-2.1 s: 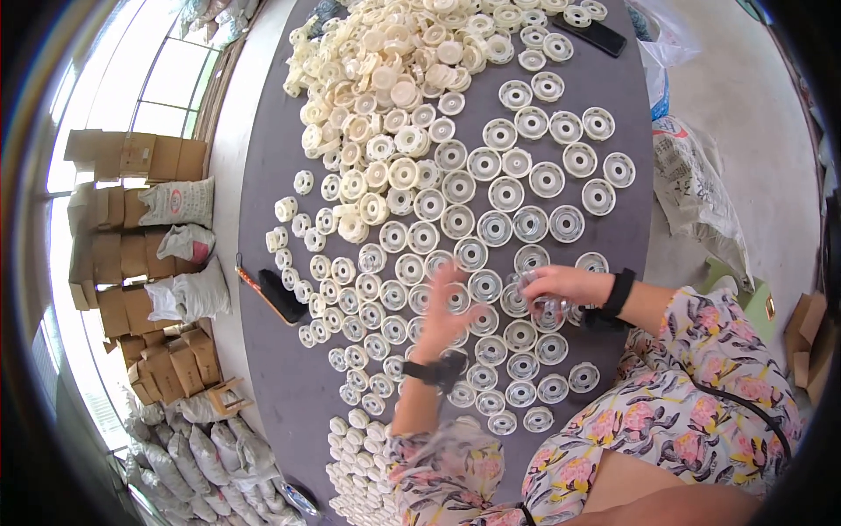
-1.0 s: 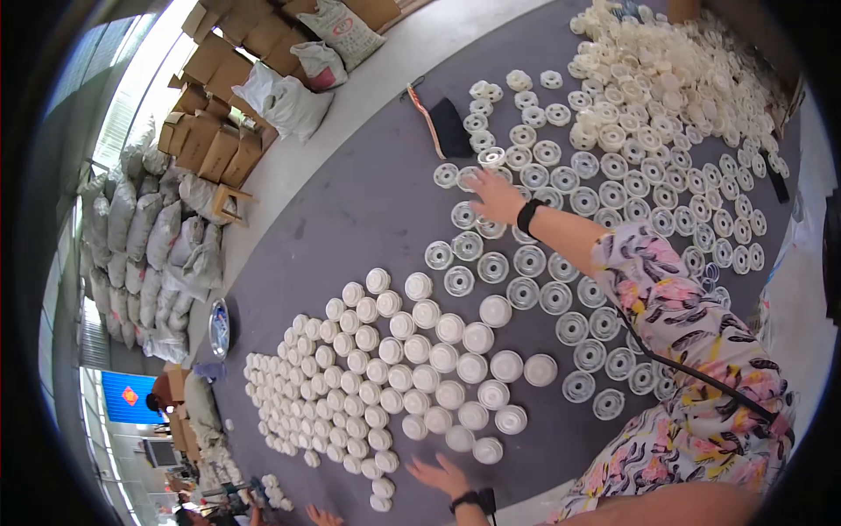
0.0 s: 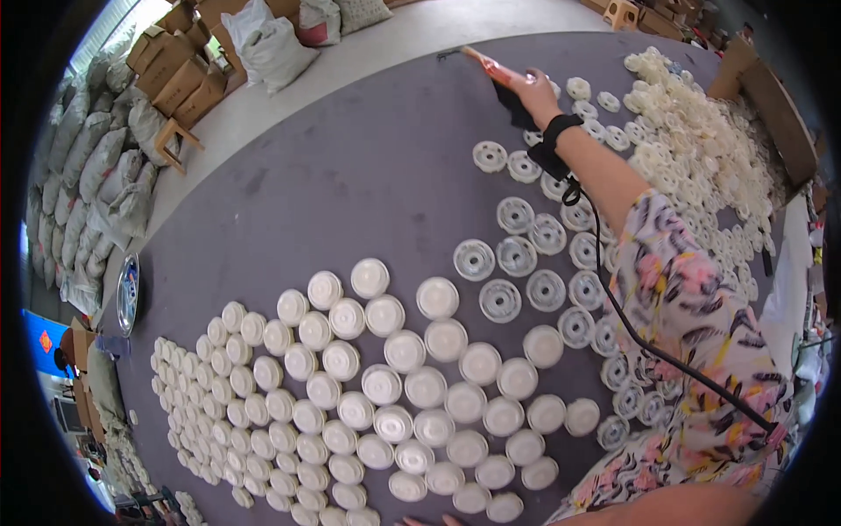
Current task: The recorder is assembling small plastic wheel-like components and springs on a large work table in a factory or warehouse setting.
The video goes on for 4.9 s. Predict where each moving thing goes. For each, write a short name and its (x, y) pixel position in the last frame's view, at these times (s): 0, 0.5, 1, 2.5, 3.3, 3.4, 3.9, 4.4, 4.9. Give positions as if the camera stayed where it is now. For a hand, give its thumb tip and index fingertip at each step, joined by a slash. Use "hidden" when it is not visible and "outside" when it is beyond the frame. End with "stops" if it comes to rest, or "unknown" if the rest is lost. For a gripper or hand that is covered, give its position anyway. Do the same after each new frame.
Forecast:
red-handled brush with black bristles: (506, 85) (485, 400) (637, 437) (359, 476) (376, 295) (345, 322) (235, 444) (588, 501) (399, 503)
left hand: (442, 519)/(404, 523) (558, 481)/(506, 443) (587, 480)/(594, 444) (319, 437)/(328, 407) (318, 308)/(304, 259) (304, 326)/(294, 276) (213, 423)/(203, 397) (506, 466)/(545, 424) (353, 488)/(359, 458)
right hand: (508, 85)/(522, 74) (549, 506)/(565, 457) (662, 452)/(663, 430) (384, 521)/(387, 495) (395, 356)/(400, 320) (361, 387)/(365, 352) (282, 477)/(263, 452) outside/(589, 525) outside/(428, 522)

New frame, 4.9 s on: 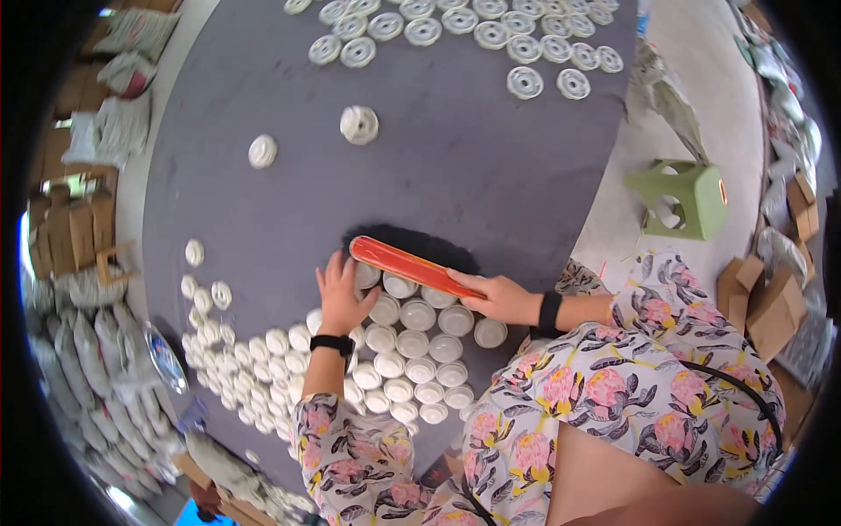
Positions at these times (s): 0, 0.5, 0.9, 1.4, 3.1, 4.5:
red-handled brush with black bristles: (418, 267) (563, 211) (462, 274) (384, 283) (282, 144) (310, 118)
left hand: (379, 290)/(359, 253) (499, 397)/(449, 405) (496, 368)/(440, 388) (448, 379)/(399, 401) (235, 330)/(211, 328) (376, 196)/(357, 171)
right hand: (473, 298)/(456, 266) (608, 218)/(614, 239) (508, 275)/(524, 281) (436, 282)/(455, 281) (333, 158)/(330, 136) (349, 175)/(342, 169)

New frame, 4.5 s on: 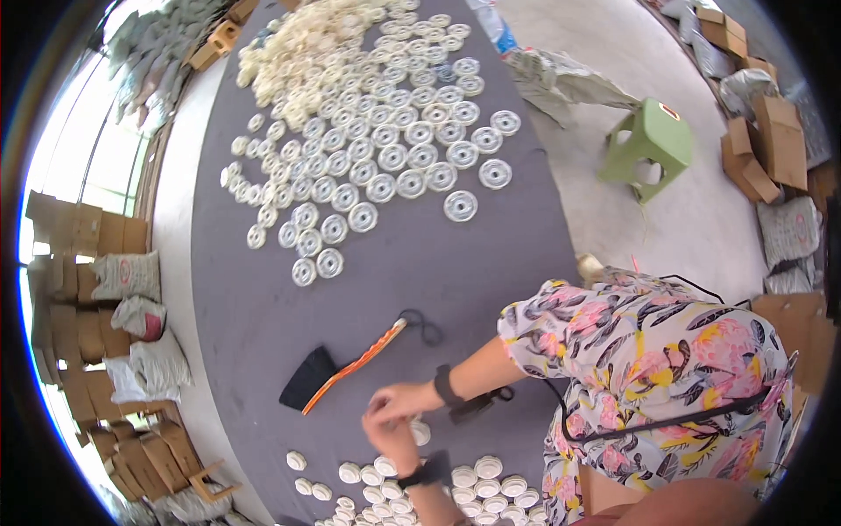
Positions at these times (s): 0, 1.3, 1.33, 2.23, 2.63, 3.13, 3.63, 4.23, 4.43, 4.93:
white wheel base with spring: hidden (522, 228) (523, 229) (487, 240) stops
capped white plastic wheel: (418, 431) (458, 293) (459, 292) (459, 277) stops
white plastic cap: hidden hidden hidden hidden hidden hidden hidden (373, 78) (424, 142) (490, 254)
stack of white plastic caps: hidden hidden hidden hidden hidden hidden hidden (364, 43) (388, 68) (466, 167)
left hand: (397, 413)/(377, 405) (467, 288)/(439, 299) (467, 288)/(438, 299) (472, 282)/(443, 294) (391, 261)/(369, 282) (368, 87)/(345, 80) (380, 64)/(372, 60) (359, 83)/(365, 85) (411, 150)/(414, 147) (491, 248)/(479, 270)
right hand: (372, 417)/(368, 405) (510, 226)/(502, 237) (509, 226)/(501, 237) (481, 117)/(470, 115) (464, 47)/(456, 36) (436, 66)/(424, 58) (378, 50)/(365, 47) (363, 45)/(355, 46) (371, 65)/(376, 79) (456, 176)/(465, 184)

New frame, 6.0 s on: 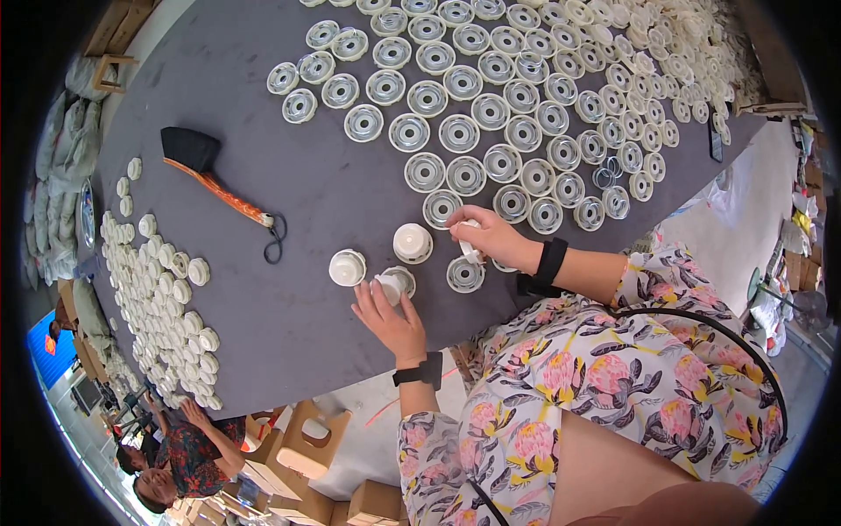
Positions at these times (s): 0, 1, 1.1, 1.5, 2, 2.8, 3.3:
white wheel base with centre hole: hidden (239, 379) (239, 379) (288, 317) (390, 191) hidden hidden
stack of white plastic caps: (469, 241) (460, 251) (459, 252) (456, 256) (457, 228) (464, 219) (426, 204)
left hand: (407, 293)/(381, 277) (266, 351)/(248, 378) (249, 363)/(233, 394) (297, 314)/(281, 303) (446, 234)/(431, 181) (439, 218)/(421, 176) (442, 216)/(426, 181)
right hand: (454, 231)/(450, 228) (458, 290)/(426, 271) (453, 282)/(429, 257) (447, 222)/(438, 237) (464, 189)/(444, 208) (467, 186)/(445, 207) (442, 200)/(434, 189)

